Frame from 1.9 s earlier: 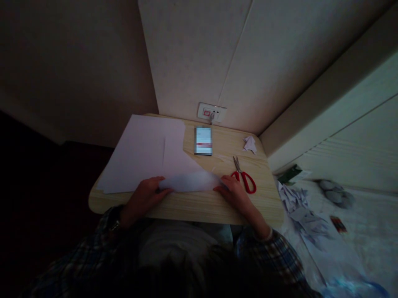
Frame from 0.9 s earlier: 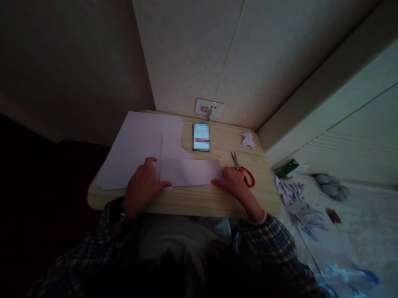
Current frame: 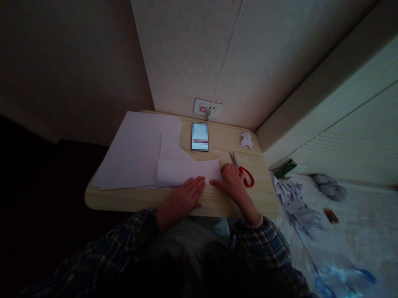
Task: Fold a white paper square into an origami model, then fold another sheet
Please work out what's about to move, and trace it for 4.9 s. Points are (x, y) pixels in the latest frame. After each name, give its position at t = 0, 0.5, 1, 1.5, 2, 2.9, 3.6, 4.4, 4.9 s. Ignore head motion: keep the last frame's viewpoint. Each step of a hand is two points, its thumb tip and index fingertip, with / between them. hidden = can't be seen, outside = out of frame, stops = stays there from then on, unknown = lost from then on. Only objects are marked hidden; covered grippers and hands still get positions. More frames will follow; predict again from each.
left hand: (200, 202)/(205, 185) (202, 203)/(205, 185) (201, 201)/(206, 185) (200, 198)/(205, 185) (164, 173)/(155, 159) (167, 172)/(164, 174) (167, 172)/(160, 175) stops
right hand: (214, 178)/(221, 172) (219, 182)/(219, 168) (224, 196)/(211, 184) (224, 193)/(212, 183) (220, 196)/(205, 183) (219, 195)/(203, 182) (217, 196)/(201, 183) (215, 196)/(197, 184) (217, 194)/(205, 185)

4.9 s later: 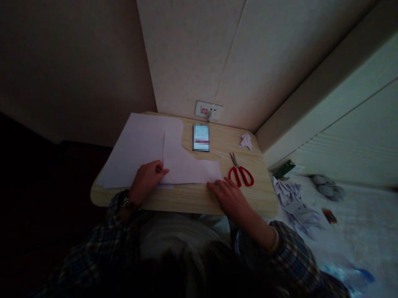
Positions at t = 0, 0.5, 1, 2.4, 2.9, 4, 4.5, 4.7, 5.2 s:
left hand: (169, 170)/(163, 174) (169, 170)/(162, 174) (168, 169)/(163, 174) (167, 172)/(166, 168) (191, 201)/(193, 190) (174, 199)/(182, 191) (159, 198)/(167, 191) (169, 196)/(175, 187) (180, 191)/(186, 186)
right hand: (218, 192)/(207, 183) (208, 192)/(195, 183) (208, 192)/(191, 183) (210, 193)/(195, 183) (211, 192)/(195, 183) (211, 194)/(195, 183) (213, 194)/(196, 183) (212, 193)/(194, 183) (203, 190)/(189, 184)

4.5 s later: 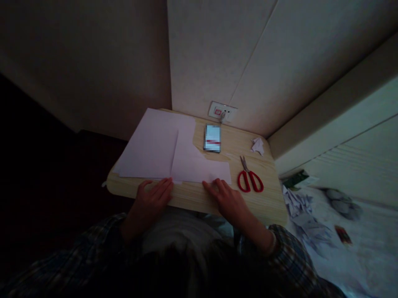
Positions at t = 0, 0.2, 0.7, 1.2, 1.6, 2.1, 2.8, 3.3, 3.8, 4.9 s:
left hand: (170, 193)/(177, 187) (179, 192)/(185, 185) (189, 189)/(195, 184) stops
right hand: (221, 195)/(205, 182) (221, 195)/(203, 182) (212, 191)/(198, 182) (225, 189)/(217, 185) (238, 184)/(227, 181) (211, 187)/(202, 184) (237, 186)/(230, 185) (219, 186)/(208, 184) (246, 189)/(234, 187) (229, 187)/(213, 185)

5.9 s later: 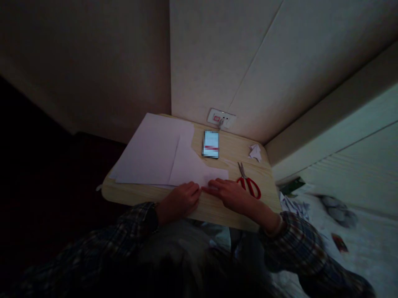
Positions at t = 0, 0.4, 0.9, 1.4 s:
white paper sheet with a cut edge: (193, 172) (201, 172) (201, 177) (200, 176)
right hand: (220, 193)/(202, 189) (226, 196)/(207, 192) (231, 198)/(211, 195) (229, 198)/(208, 196)

